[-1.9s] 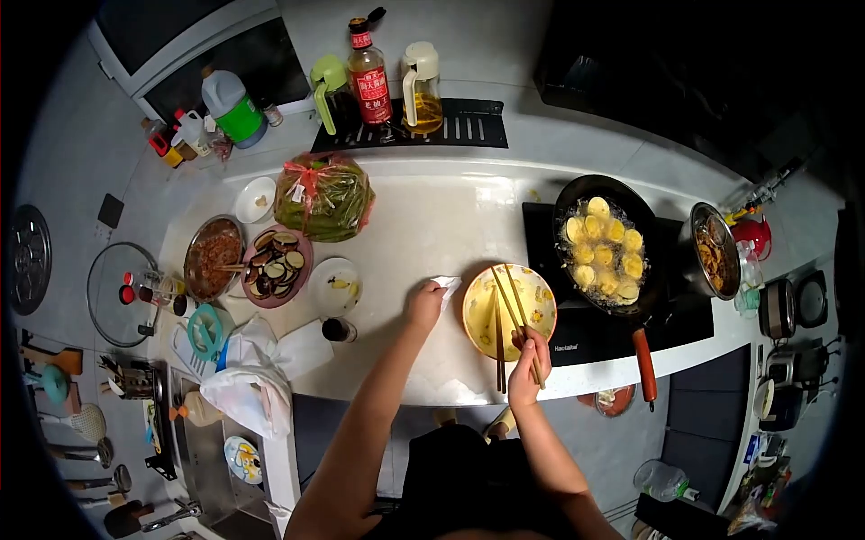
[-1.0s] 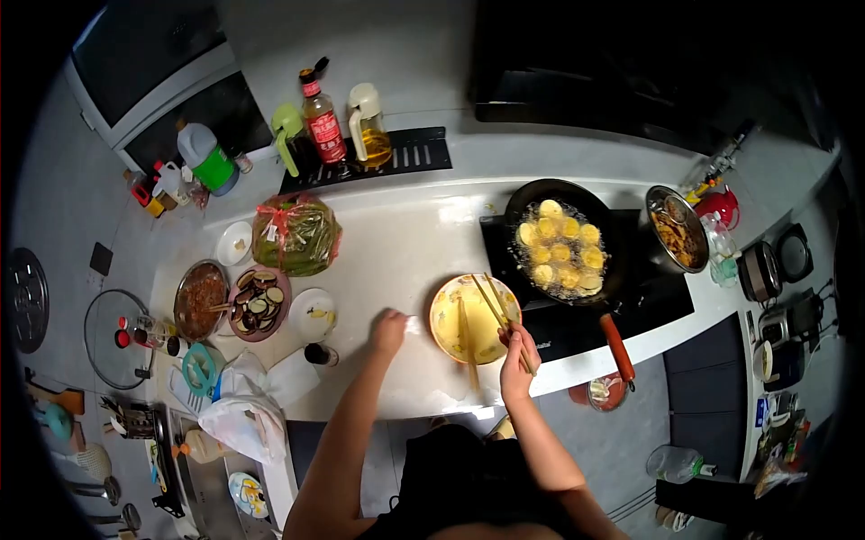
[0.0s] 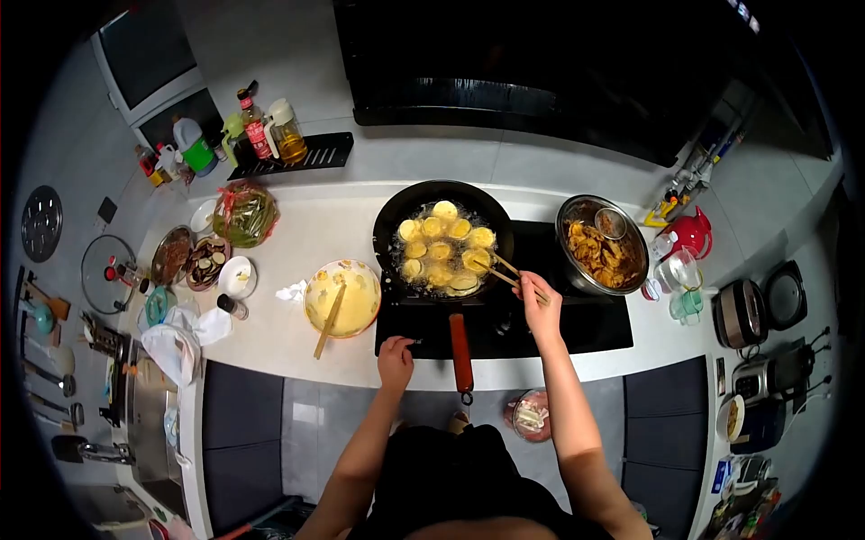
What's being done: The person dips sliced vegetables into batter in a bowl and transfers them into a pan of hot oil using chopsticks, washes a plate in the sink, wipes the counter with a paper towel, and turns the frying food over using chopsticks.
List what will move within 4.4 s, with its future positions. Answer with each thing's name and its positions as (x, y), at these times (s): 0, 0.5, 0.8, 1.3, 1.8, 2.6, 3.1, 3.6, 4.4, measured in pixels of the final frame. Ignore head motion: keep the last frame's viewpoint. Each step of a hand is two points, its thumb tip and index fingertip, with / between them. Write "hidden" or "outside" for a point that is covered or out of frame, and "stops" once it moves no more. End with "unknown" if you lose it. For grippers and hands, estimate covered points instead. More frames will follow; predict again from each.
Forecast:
long wooden cooking chopsticks: (514, 277) (497, 279) (511, 272) (497, 274) (517, 261) (515, 249) (505, 240) (513, 242) (525, 241)
left hand: (405, 350)/(410, 342) (397, 366)/(401, 357) (401, 363)/(405, 356) (392, 358)/(393, 352) (384, 362)/(383, 355) (384, 353)/(370, 341) stops
right hand: (524, 277)/(520, 275) (498, 280)/(497, 276) (517, 276)/(514, 272) (502, 277)/(500, 272) (545, 253)/(531, 259) (520, 255)/(515, 248) (507, 239)/(505, 236) (526, 234)/(518, 239) (542, 230)/(532, 240)

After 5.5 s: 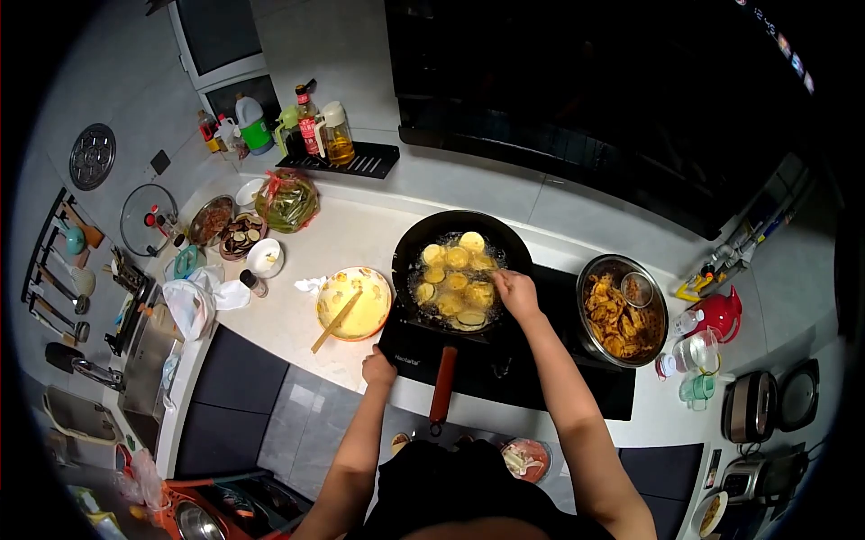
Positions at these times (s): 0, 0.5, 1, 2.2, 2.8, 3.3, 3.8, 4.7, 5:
long wooden cooking chopsticks: (496, 274) (527, 266) (510, 281) (554, 340) (541, 405) (538, 393) (536, 393) (548, 380) (558, 394)
left hand: (389, 364)/(375, 349) (388, 365)/(374, 347) (388, 365)/(376, 350) (441, 370)/(451, 379) (450, 365)/(450, 372) (449, 357)/(451, 365) (447, 358)/(449, 366) (446, 380)/(449, 384) (452, 381)/(455, 384)
right hand: (496, 274)/(498, 273) (548, 263)/(538, 267) (512, 277)/(513, 274) (582, 365)/(566, 348) (514, 371)/(520, 370) (501, 370)/(511, 367) (501, 369)/(511, 369) (549, 372)/(540, 376) (576, 394)/(567, 388)

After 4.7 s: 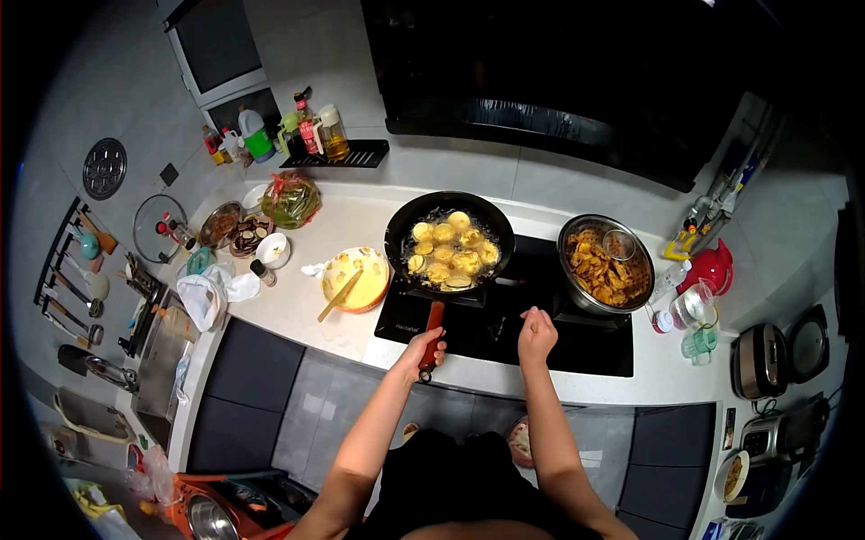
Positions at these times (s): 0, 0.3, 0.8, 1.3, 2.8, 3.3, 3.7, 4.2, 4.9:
long wooden cooking chopsticks: (534, 319) (543, 329) (515, 283) (450, 267) (438, 275) (439, 267) (449, 268) (443, 263) (428, 259)
battered eggplant slice: (438, 271) (438, 271) (438, 271) (438, 271) (423, 261) stops
left hand: (439, 328)/(442, 333) (445, 329)/(448, 334) (411, 320)/(426, 333) (369, 329)/(373, 333) (365, 332)/(367, 334) (367, 336)/(362, 327) stops
right hand: (533, 310)/(526, 317) (560, 324)/(553, 324) (539, 295)/(526, 298) (465, 260)/(458, 266) (437, 274)/(437, 269) (441, 258)/(440, 264) (472, 256)/(462, 266) (466, 252)/(457, 263) (428, 261)/(428, 257)

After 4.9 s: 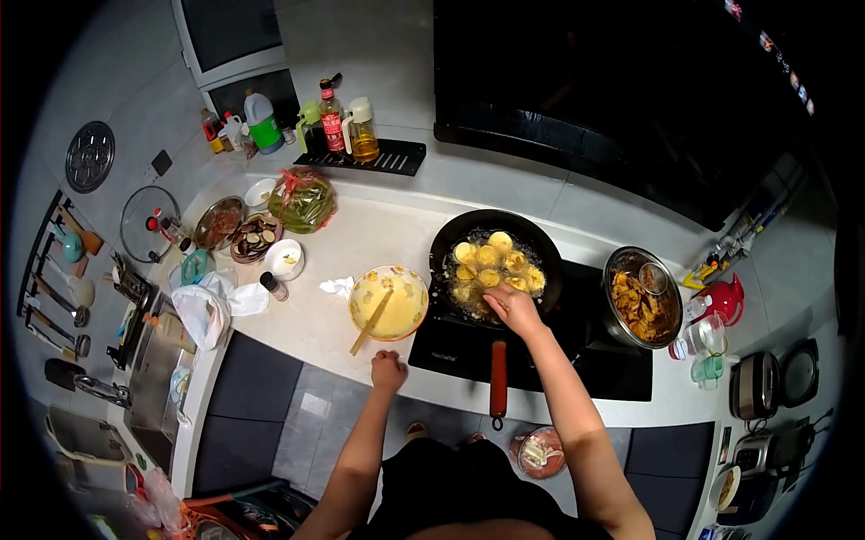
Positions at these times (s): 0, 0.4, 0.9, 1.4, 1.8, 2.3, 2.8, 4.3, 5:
long wooden cooking chopsticks: (489, 297) (498, 281) (506, 274) (505, 286) (516, 325) (519, 308) (529, 313) (536, 322) (563, 303)
right hand: (489, 299)/(488, 294) (501, 279)/(500, 282) (529, 267)/(516, 276) (529, 277)/(519, 285) (522, 323)/(520, 323) (533, 306)/(526, 314) (554, 304)/(540, 312) (536, 323)/(536, 319) (595, 300)/(580, 305)

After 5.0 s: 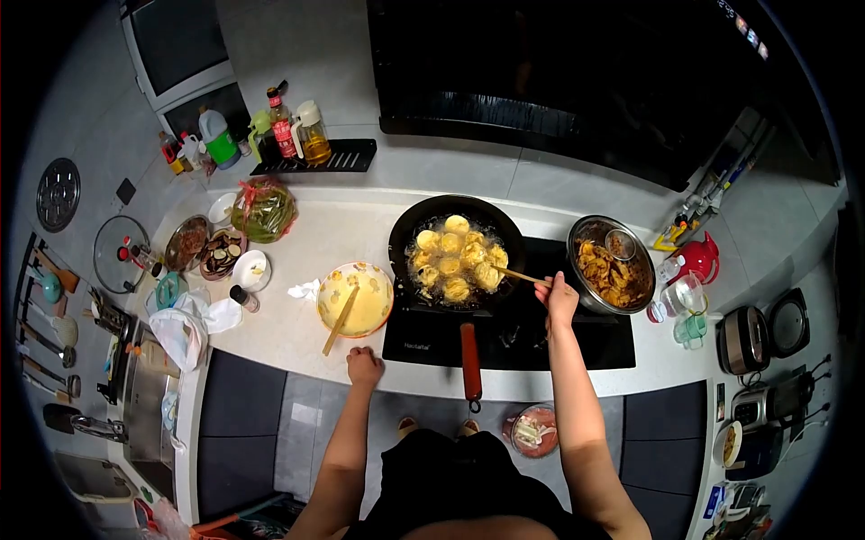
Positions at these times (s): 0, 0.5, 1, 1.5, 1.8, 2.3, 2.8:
long wooden cooking chopsticks: (527, 278) (516, 293) (506, 259) (506, 259) (482, 259) (472, 243) (493, 248)
left hand: (378, 361)/(371, 356) (378, 359)/(373, 355) (397, 346)/(396, 341) (395, 342)/(395, 338) (390, 342)/(391, 336) stops
right hand: (559, 271)/(545, 278) (545, 279)/(530, 290) (521, 252)/(509, 259) (518, 260)/(515, 261) (482, 263)/(481, 257) (477, 243)/(477, 243) (518, 241)/(507, 249)

